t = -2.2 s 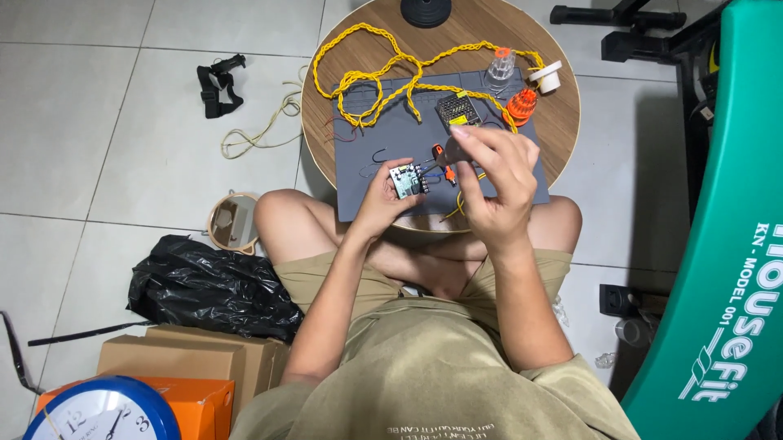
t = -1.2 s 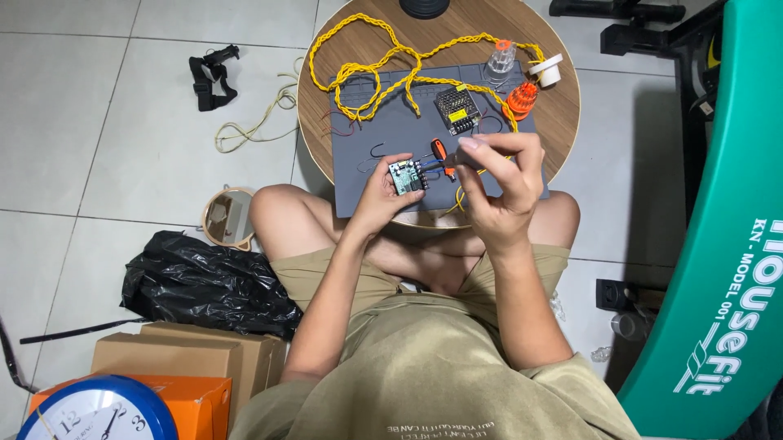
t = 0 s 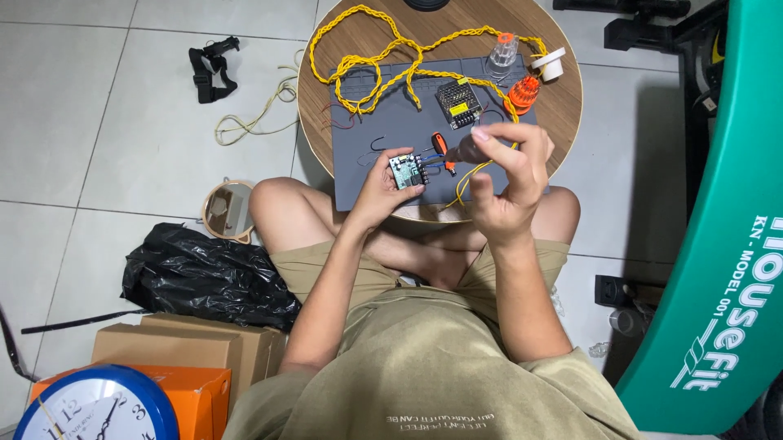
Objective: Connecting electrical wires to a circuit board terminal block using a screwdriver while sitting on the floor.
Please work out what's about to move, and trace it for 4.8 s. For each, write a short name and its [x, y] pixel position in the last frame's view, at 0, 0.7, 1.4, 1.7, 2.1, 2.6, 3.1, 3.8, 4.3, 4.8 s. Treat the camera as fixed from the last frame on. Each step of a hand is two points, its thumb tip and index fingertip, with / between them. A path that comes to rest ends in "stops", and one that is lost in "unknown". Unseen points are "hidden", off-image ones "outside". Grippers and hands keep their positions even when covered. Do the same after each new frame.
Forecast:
right hand: [468, 175]/[470, 138] [452, 176]/[473, 133] [454, 152]/[476, 123] [458, 151]/[480, 124] [458, 148]/[471, 122] [450, 148]/[473, 122] [463, 153]/[487, 126] [454, 157]/[482, 130] [462, 151]/[485, 117] [457, 151]/[479, 126]

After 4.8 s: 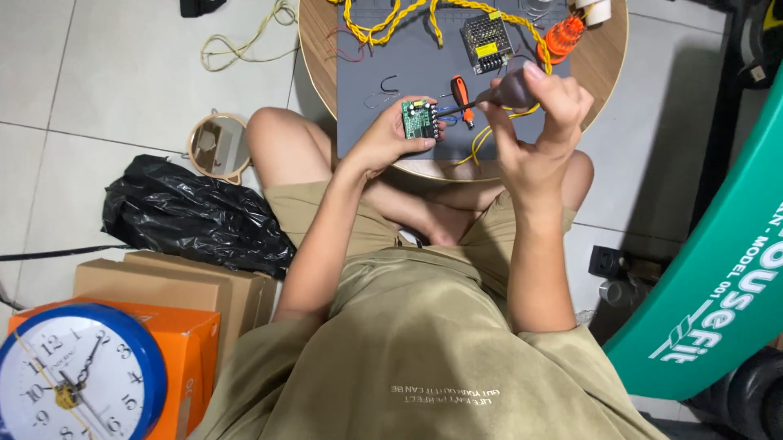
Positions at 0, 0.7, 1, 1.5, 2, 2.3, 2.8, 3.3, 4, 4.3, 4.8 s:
purple-handled screwdriver: [487, 97] [497, 97] [497, 95] [499, 89] [495, 93] [489, 99] [495, 98] [494, 100] [501, 97] [512, 102] [520, 105]
right hand: [487, 102]/[526, 74] [492, 94]/[550, 68] [488, 91]/[547, 65] [496, 93]/[551, 51] [491, 102]/[541, 65] [482, 107]/[532, 71] [486, 106]/[536, 74] [497, 108]/[538, 77] [502, 101]/[554, 69] [508, 110]/[579, 84] [512, 112]/[588, 93]

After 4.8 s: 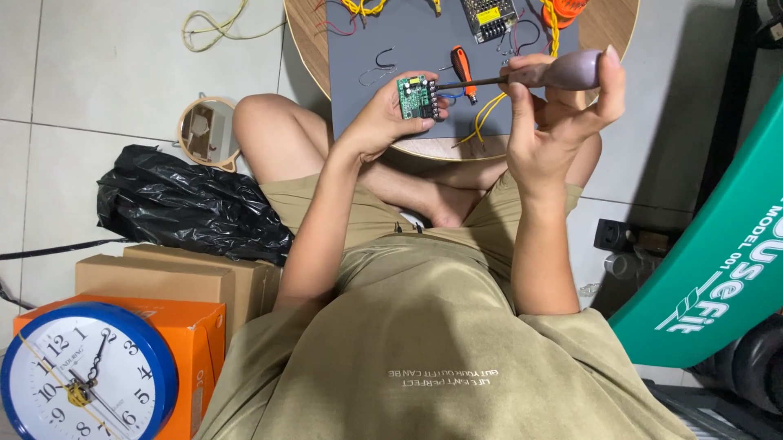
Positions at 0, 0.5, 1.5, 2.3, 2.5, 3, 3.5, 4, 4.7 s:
purple-handled screwdriver: [524, 77] [517, 80] [472, 74] [477, 67] [477, 64] [481, 68] [490, 82] [487, 84] [494, 89]
right hand: [515, 84]/[602, 61] [507, 88]/[586, 66] [497, 90]/[500, 53] [492, 51]/[511, 24] [509, 57]/[513, 25] [498, 55]/[514, 28] [511, 80]/[509, 41] [523, 80]/[509, 44] [527, 82]/[511, 48]

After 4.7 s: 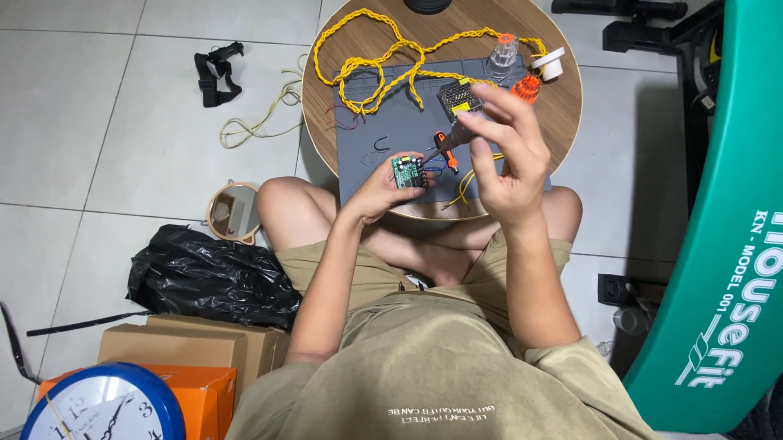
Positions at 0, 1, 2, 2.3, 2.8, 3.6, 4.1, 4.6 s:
purple-handled screwdriver: [450, 141] [463, 139] [453, 146] [456, 146] [453, 143] [454, 143] [467, 143] [461, 143]
right hand: [472, 133]/[457, 114] [459, 137]/[465, 119] [462, 140]/[464, 120] [476, 139]/[461, 118] [462, 141]/[458, 118] [466, 145]/[460, 121] [469, 141]/[477, 118] [463, 139]/[471, 120]

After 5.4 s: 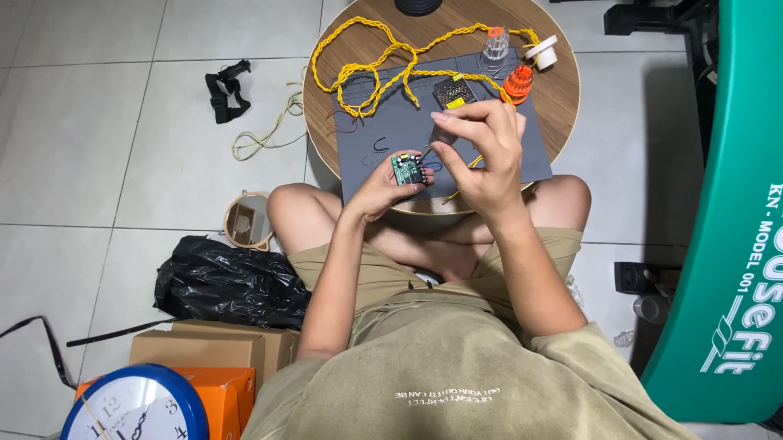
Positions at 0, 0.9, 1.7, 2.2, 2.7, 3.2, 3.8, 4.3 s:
purple-handled screwdriver: [436, 141] [444, 143] [441, 142] [439, 143] [449, 141] [453, 135] [562, 104] [536, 150]
right hand: [428, 141]/[433, 118] [446, 143]/[442, 116] [431, 144]/[442, 107] [428, 151]/[434, 107] [440, 148]/[455, 96] [453, 148]/[466, 106] [558, 100]/[612, 50] [533, 144]/[556, 121]

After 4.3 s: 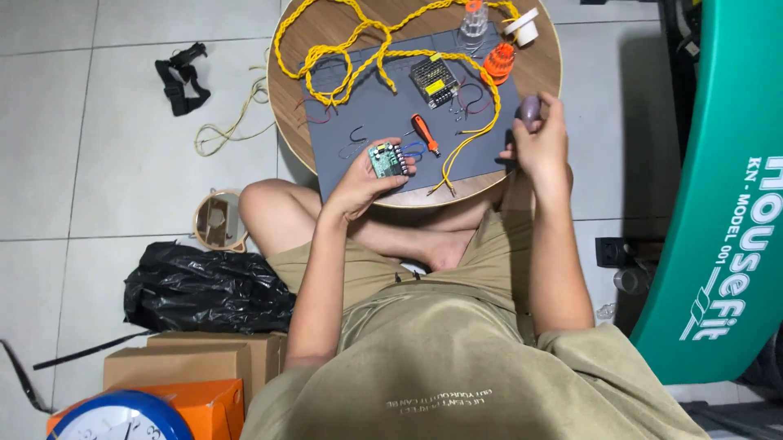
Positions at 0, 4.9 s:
green circuit board with terminal block: [388, 160] [396, 175]
purple-handled screwdriver: [522, 127] [499, 120]
left hand: [404, 184]/[398, 140] [404, 186]/[404, 159]
right hand: [520, 121]/[543, 95] outside

